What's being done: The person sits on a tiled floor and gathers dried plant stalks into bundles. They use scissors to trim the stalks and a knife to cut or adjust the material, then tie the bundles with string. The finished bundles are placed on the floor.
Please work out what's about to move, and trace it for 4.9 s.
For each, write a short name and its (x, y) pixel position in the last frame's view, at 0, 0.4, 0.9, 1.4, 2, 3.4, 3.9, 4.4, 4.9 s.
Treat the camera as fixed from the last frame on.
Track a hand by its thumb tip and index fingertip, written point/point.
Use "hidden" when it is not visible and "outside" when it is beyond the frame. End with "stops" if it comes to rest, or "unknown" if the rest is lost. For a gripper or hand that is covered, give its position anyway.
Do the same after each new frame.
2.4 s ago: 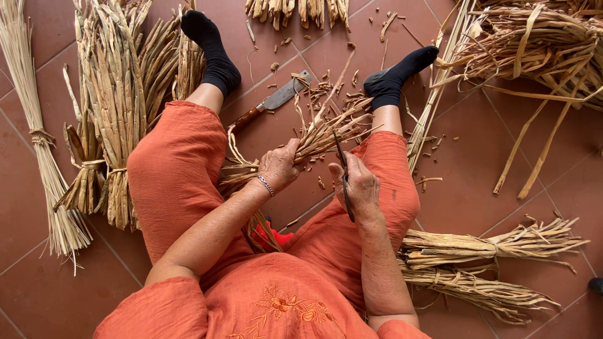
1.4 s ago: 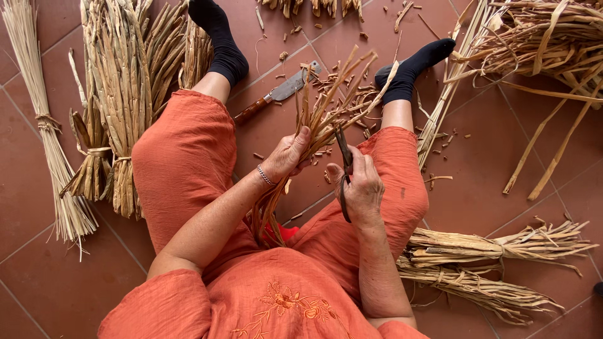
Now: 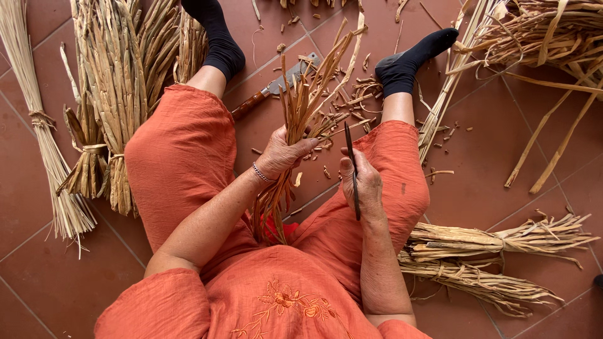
loose bunch of dried stalks: (293, 141) (297, 142) (269, 124) (205, 102) (258, 162) (380, 145) outside outside outside
black scissors: (353, 169) (353, 165) (345, 166) (325, 150) (344, 183) stops
left hand: (315, 141)/(313, 134) (318, 146)/(316, 143) (288, 118)/(285, 123) (224, 101)/(229, 98) (224, 119)/(229, 139) (252, 113)/(269, 88) (236, 99)/(239, 95) (236, 107)/(238, 98) (239, 119)/(241, 113)
right hand: (342, 157)/(345, 148) (355, 155)/(341, 158) (332, 156)/(338, 153) (322, 162)/(332, 153) (238, 214)/(270, 142) (332, 217)/(343, 194) outside (398, 331)/outside (430, 299)/(424, 305)

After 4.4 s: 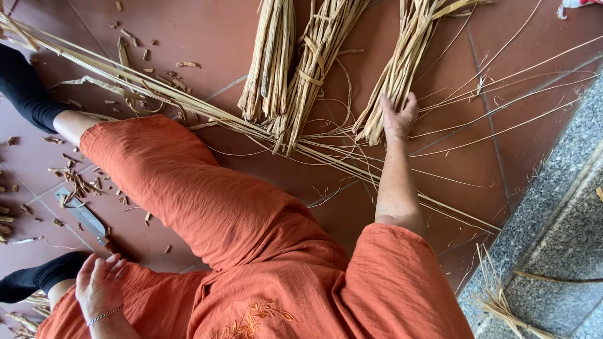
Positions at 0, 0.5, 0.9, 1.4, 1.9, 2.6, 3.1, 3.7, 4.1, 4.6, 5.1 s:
loose bunch of dried stalks: (405, 61) (391, 22) stops
tied bundle of dried stalks: (318, 58) (318, 58) (329, 26) (386, 32) outside (68, 179) (93, 173) (99, 169) (96, 171) (112, 161) (134, 159)
left hand: (98, 258)/(95, 252) (115, 252)/(114, 246) (122, 252)/(122, 246) (130, 241)/(132, 233) (105, 232)/(103, 218) (158, 194)/(161, 182) (175, 181)/(148, 191) (134, 195)/(123, 193) (148, 186)/(143, 187) (138, 201)/(139, 199) (158, 178)/(167, 191)
right hand: (381, 91)/(417, 82) (338, 51)/(357, 51) (313, 52)/(341, 48) (396, 64)/(385, 36) outside (117, 150)/(124, 155) (142, 170)/(140, 164) (145, 173)/(144, 172) (145, 180)/(140, 178) (140, 143)/(142, 141) (167, 161)/(184, 150)

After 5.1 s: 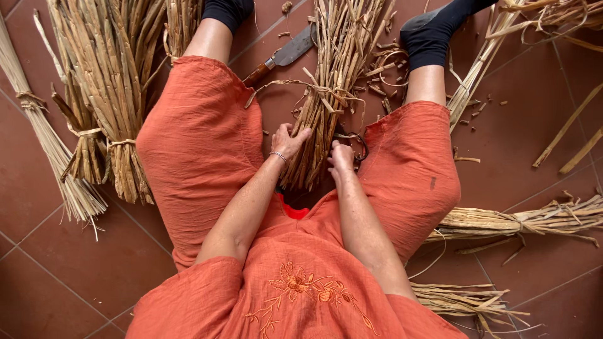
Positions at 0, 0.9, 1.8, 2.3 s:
tied bundle of dried stalks: (328, 94) (325, 76) (307, 99) (299, 94)
left hand: (315, 125)/(291, 120) (314, 145)/(307, 130) (299, 171)/(299, 161) (301, 155)/(307, 147)
right hand: (334, 134)/(338, 140) (312, 129)/(309, 128) (409, 92)/(397, 90) (432, 84)/(424, 80)

